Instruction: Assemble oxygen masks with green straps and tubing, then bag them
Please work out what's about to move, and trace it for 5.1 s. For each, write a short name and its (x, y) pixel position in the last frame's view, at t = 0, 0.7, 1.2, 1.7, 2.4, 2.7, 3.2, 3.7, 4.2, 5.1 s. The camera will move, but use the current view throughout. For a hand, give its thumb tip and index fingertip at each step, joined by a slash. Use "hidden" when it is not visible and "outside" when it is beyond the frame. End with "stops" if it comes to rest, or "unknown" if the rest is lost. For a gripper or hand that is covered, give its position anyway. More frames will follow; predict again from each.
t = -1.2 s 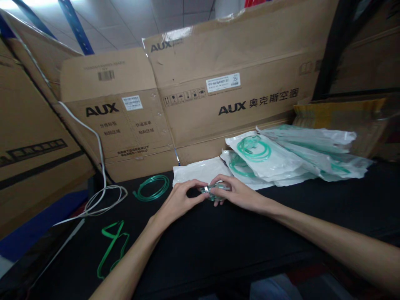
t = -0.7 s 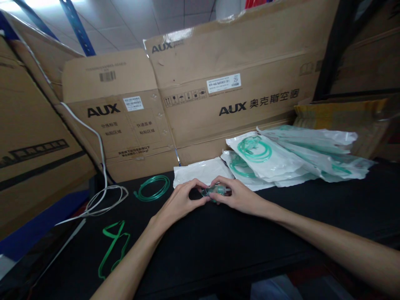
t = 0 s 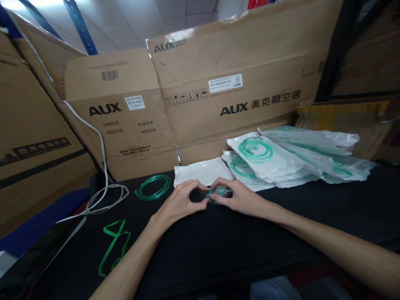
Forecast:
clear oxygen mask: (218, 194) (217, 194) (215, 199) (211, 203) (210, 207) (209, 208) (208, 207) (196, 202) (181, 195) (185, 196)
small metal nose clip: (206, 193) (202, 191) (159, 210) (152, 220) (143, 234) (137, 241) stops
left hand: (206, 200)/(206, 193) (203, 197)/(208, 187) (160, 217)/(163, 208) (147, 214)/(152, 199) (140, 230)/(143, 234) (126, 239)/(128, 232) (140, 231)/(138, 232) (153, 214)/(152, 216) (179, 192)/(181, 190) (179, 183)/(180, 187)
right hand: (211, 197)/(210, 193) (214, 201)/(209, 193) (212, 206)/(206, 196) (211, 211)/(203, 199) (211, 215)/(202, 204) (210, 216)/(202, 204) (210, 216)/(202, 202) (197, 207)/(190, 197) (183, 201)/(180, 191) (218, 155)/(220, 157)

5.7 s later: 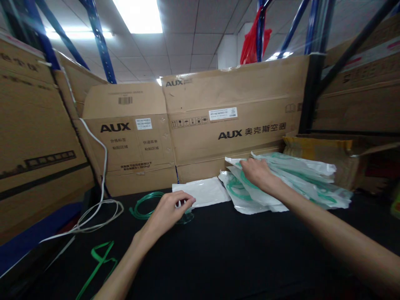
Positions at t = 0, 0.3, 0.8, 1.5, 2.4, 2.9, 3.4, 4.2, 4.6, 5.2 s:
white and clear packaging bag: (259, 178) (260, 159) (203, 167) (191, 163) (194, 165) (197, 166) (201, 170) (196, 175) (187, 173) (191, 186)
coiled green tubing: (229, 171) (217, 170) (195, 168) (191, 162) (194, 164) (198, 165) (205, 170) (218, 182) (243, 169) (253, 160)
clear oxygen mask: hidden hidden hidden (182, 160) (189, 159) (193, 160) (199, 165) (210, 180) (228, 167) (237, 152)
left hand: (195, 200)/(195, 206) (215, 190)/(218, 197) (203, 164)/(212, 168) (198, 175)/(196, 167) (194, 172)/(192, 171) (195, 172)/(196, 173) (199, 177)/(198, 176) (187, 174)/(187, 177) (178, 180)/(176, 180) (188, 188)/(189, 195)
right hand: (245, 166)/(244, 168) (253, 144)/(249, 148) (215, 177)/(206, 177) (223, 172)/(222, 174) (229, 170)/(228, 173) (219, 175)/(217, 174) (218, 181)/(216, 177) (221, 179)/(222, 177) (250, 161)/(246, 163) (265, 153)/(256, 157)

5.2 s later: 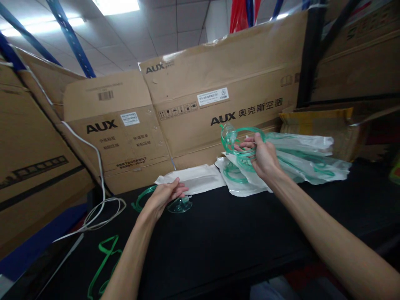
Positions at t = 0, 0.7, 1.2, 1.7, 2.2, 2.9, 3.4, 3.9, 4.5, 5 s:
white and clear packaging bag: (186, 177) (190, 178) (196, 176) (201, 177) (202, 179) (196, 180) stops
coiled green tubing: (246, 143) (238, 147) (237, 148) (234, 150) (230, 151) (214, 222) (224, 228) (219, 231) (218, 227) (218, 220)
clear oxygen mask: (229, 137) (221, 140) (219, 143) (217, 146) (214, 147) (210, 287) (206, 269) (197, 241) stops
green elastic strap: hidden hidden hidden hidden hidden (213, 237) (225, 238) (221, 263) (218, 259) (219, 253)
left hand: (183, 180)/(185, 186) (166, 183)/(163, 182) (181, 179)/(181, 172) (198, 177)/(198, 173) (214, 168)/(213, 166) (204, 248)/(207, 224) (216, 275)/(222, 246) (211, 241)/(212, 236) (210, 236)/(213, 237) (208, 240)/(212, 237)
right hand: (258, 134)/(248, 140) (250, 138)/(242, 142) (247, 140)/(241, 144) (244, 139)/(238, 144) (239, 141)/(234, 146) (208, 196)/(212, 211) (213, 210)/(214, 210) (221, 248)/(216, 241) (217, 241)/(222, 246) (216, 240)/(221, 248)

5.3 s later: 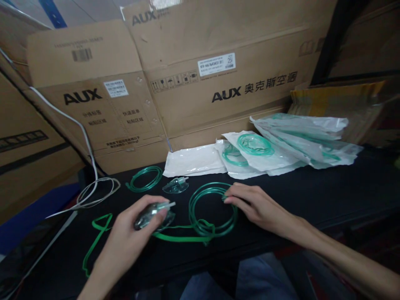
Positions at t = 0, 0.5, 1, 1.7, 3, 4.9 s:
coiled green tubing: (212, 209) (207, 209) (208, 216) (215, 199) (223, 199) (228, 185)
clear oxygen mask: (154, 216) (175, 220) (171, 220) hidden (168, 219) (168, 219)
green elastic strap: (184, 236) (194, 234) (194, 240) (204, 235) (192, 231) (192, 231)
left hand: (173, 210)/(172, 208) (183, 213)/(185, 204) (178, 217)/(181, 204) (194, 223)/(204, 229) (227, 223)/(232, 220) (231, 202)/(226, 198)
right hand: (222, 203)/(223, 208) (211, 229)/(210, 221) (225, 241)/(221, 236) (229, 216)/(221, 217) (235, 228)/(226, 212) (257, 195)/(250, 189)

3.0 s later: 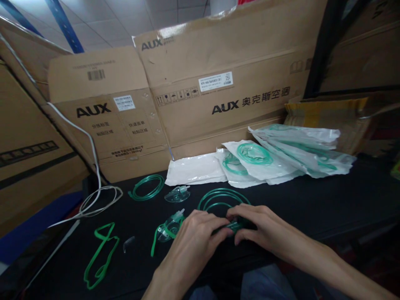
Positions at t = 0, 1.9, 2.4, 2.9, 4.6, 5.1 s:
coiled green tubing: (224, 208) (230, 193) (159, 160) (144, 186) stops
clear oxygen mask: (170, 229) (170, 229) (170, 229) (170, 229) (191, 219) (194, 218)
green elastic strap: (164, 233) (164, 233) (164, 233) (164, 233) (218, 237) (219, 238)
left hand: (229, 233)/(233, 230) (232, 212)/(227, 207) (142, 154)/(143, 160) (134, 178)/(129, 184) (200, 227)/(196, 204) (200, 229)/(198, 204)
right hand: (236, 238)/(227, 222) (257, 205)/(250, 199) (262, 200)/(255, 196) (259, 200)/(252, 199) unknown

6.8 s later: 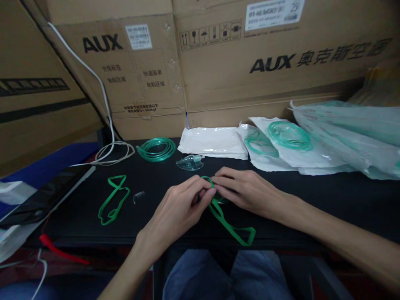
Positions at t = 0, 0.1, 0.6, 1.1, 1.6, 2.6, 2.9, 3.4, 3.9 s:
clear oxygen mask: (214, 190) (214, 191) (216, 188) (216, 190) (216, 182) (212, 182) (212, 184) (220, 183) (220, 177)
green elastic strap: (230, 223) (227, 224) (216, 227) (213, 232) (216, 228) (218, 231) (218, 236) (216, 235) (215, 239)
left hand: (210, 192)/(210, 196) (211, 193)/(209, 200) (209, 189)/(201, 199) (209, 191)/(202, 202) (208, 191)/(200, 203) (214, 192)/(205, 202) (216, 200)/(198, 211) (211, 194)/(205, 204) (208, 198)/(200, 210)
right hand: (217, 190)/(209, 188) (217, 190)/(210, 191) (217, 185)/(213, 186) (216, 187)/(213, 186) (218, 180)/(215, 179) (218, 181)/(216, 179) (215, 187)/(213, 181) (217, 197)/(205, 171) (222, 187)/(207, 167)

